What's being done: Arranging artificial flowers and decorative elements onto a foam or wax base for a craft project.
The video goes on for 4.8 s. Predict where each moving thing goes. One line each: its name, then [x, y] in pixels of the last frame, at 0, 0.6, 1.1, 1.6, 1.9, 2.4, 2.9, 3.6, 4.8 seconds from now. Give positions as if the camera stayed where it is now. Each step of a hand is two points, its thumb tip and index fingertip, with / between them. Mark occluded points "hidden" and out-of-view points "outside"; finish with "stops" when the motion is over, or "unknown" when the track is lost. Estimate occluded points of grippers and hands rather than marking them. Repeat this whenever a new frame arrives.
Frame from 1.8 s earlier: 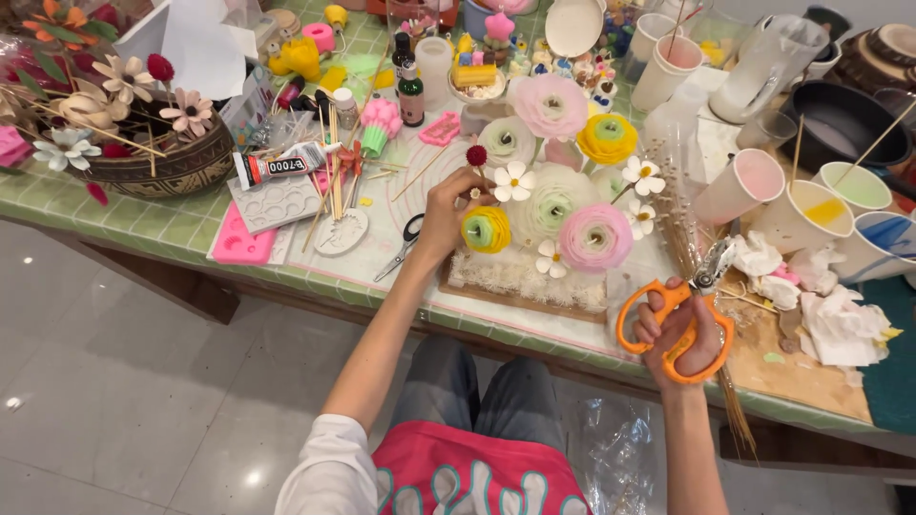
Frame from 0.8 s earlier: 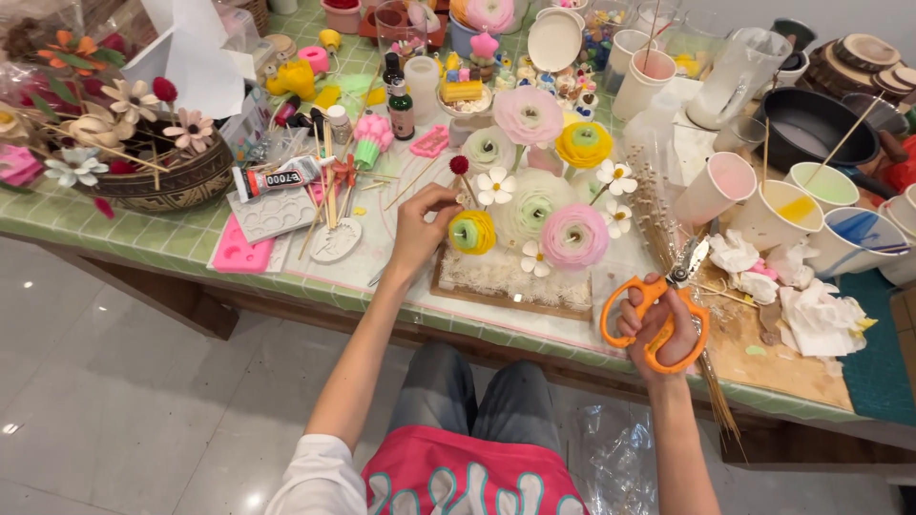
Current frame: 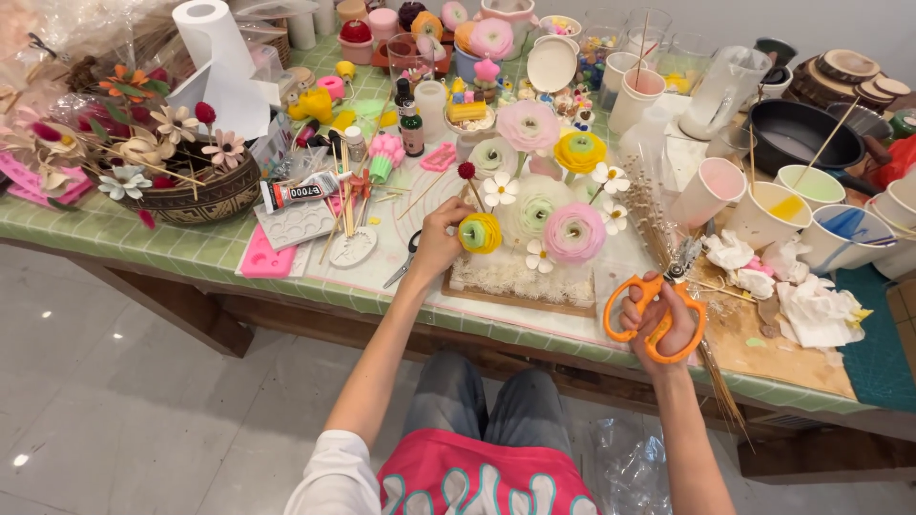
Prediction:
orange-handled shears: [663, 300] [659, 302] [660, 303] [657, 302] [656, 294] [650, 285] [660, 284] [657, 291] [671, 284]
red globe flower stem: [467, 172] [467, 170] [467, 170] [467, 170] [467, 170] [479, 158] [494, 160] [489, 169] [493, 156]
left hand: [478, 230]/[480, 216] [480, 231]/[481, 215] [445, 218]/[451, 205] [323, 196]/[326, 187] [400, 182]/[405, 177] [486, 196]/[487, 188] [502, 195]/[497, 194] [500, 202]/[490, 201] [437, 193]/[441, 189]
right hand: [667, 284]/[650, 280] [663, 283]/[646, 279] [667, 284]/[648, 279] [655, 283]/[643, 286] [656, 278]/[645, 280] [646, 268]/[637, 262] [654, 269]/[650, 262] [649, 275]/[643, 269] [661, 271]/[656, 265]

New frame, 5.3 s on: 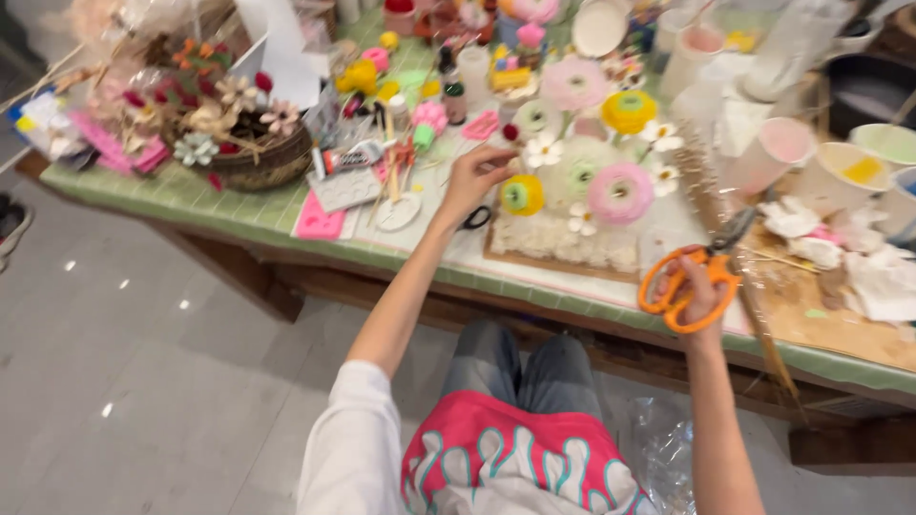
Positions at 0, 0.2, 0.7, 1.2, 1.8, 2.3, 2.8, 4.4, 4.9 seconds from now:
orange-handled shears: [698, 273] [698, 283] [685, 298] [687, 283] [736, 266] [833, 284] [856, 294] [775, 110] [753, 48]
red globe flower stem: [510, 134] [511, 144] [421, 107] [333, 89] hidden hidden hidden hidden hidden
cellophane-wrapped bundle of dried stems: [707, 207] [707, 207] [707, 207] [707, 207] [707, 207] [763, 160] [789, 174] [733, 272] [733, 272]
left hand: [511, 171]/[515, 156] [517, 177]/[516, 173] [455, 149]/[454, 148] [332, 109]/[328, 94] [649, 51]/[648, 45] [713, 28]/[714, 15] [769, 56]/[775, 41] outside unknown
right hand: [687, 262]/[683, 254] [684, 269]/[682, 262] [670, 285]/[670, 282] [666, 273]/[662, 273] [733, 285]/[762, 255] [813, 296]/[845, 263] [839, 310]/[872, 274] [727, 121]/[766, 87] [710, 40]/[740, 16]

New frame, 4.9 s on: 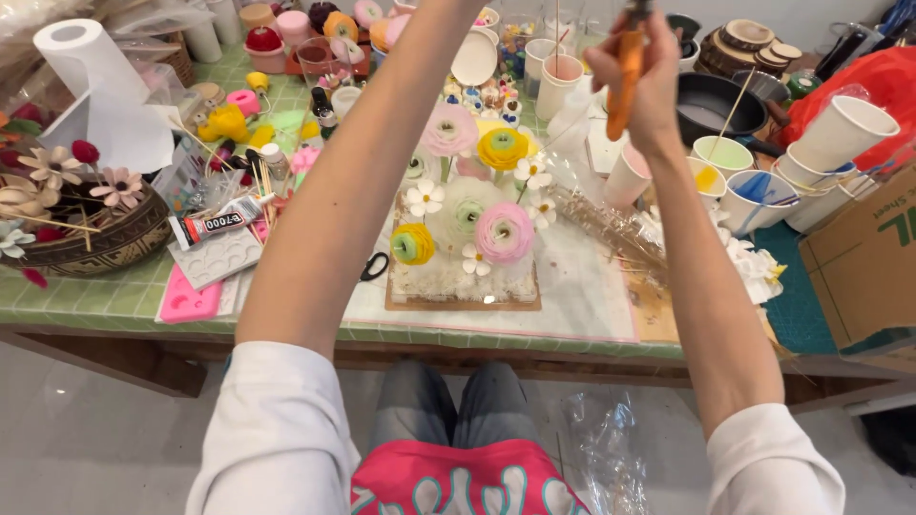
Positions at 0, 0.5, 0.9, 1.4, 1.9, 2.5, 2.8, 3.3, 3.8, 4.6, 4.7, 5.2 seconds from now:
orange-handled shears: [627, 64] [782, 106] [684, 231] [637, 425] [592, 379] [599, 363] [605, 366] [639, 335] [551, 336] [603, 336] stops
thin dried sprig: hidden hidden [623, 209] [545, 286] [509, 309] [547, 357] [544, 358] [593, 280] [495, 306] [399, 164] [401, 165] [406, 189]
right hand: [588, 58]/[611, 34] [724, 96]/[762, 75] [637, 249]/[652, 218] [664, 404]/[597, 399] [589, 353]/[567, 371] [561, 371]/[570, 351] [564, 371]/[574, 354] [593, 335]/[616, 315] [510, 336]/[530, 317] [573, 331]/[587, 317] stops

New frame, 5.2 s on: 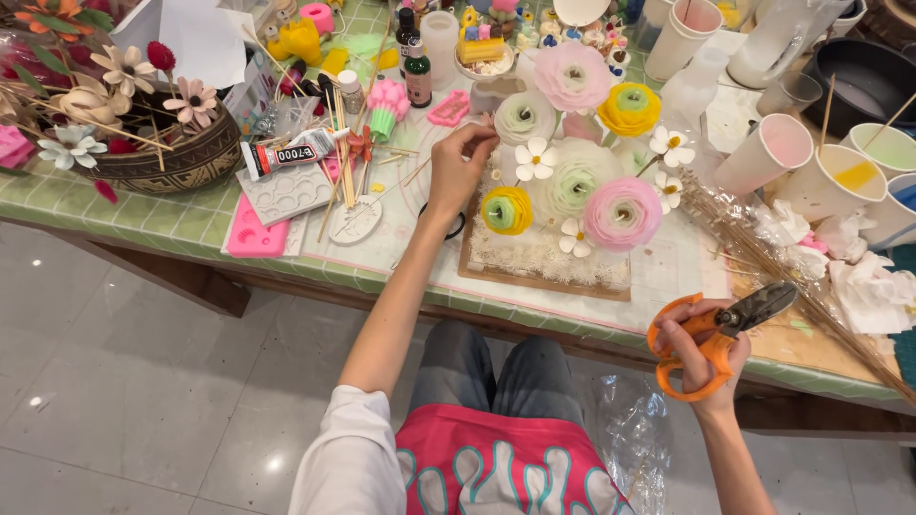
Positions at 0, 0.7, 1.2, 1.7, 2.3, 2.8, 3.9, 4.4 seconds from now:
orange-handled shears: [708, 335] [708, 343] [701, 349] [461, 332] [433, 309] [472, 354] [512, 373] [516, 373]
thin dried sprig: [497, 133] [494, 113] [487, 117] [427, 208] [402, 207] [499, 147] [490, 149] [489, 150]
left hand: [492, 141]/[494, 133] [500, 122]/[503, 115] [480, 116]/[483, 112] [411, 200]/[410, 195] [394, 210]/[396, 206] [493, 153]/[495, 149] [489, 153]/[488, 143] [487, 152]/[486, 148]
right hand: [669, 325]/[692, 311] [666, 331]/[688, 317] [665, 341]/[682, 325] [466, 295]/[431, 320] [435, 271]/[410, 303] [456, 350]/[457, 346] [493, 364]/[492, 361] [496, 366]/[493, 363]

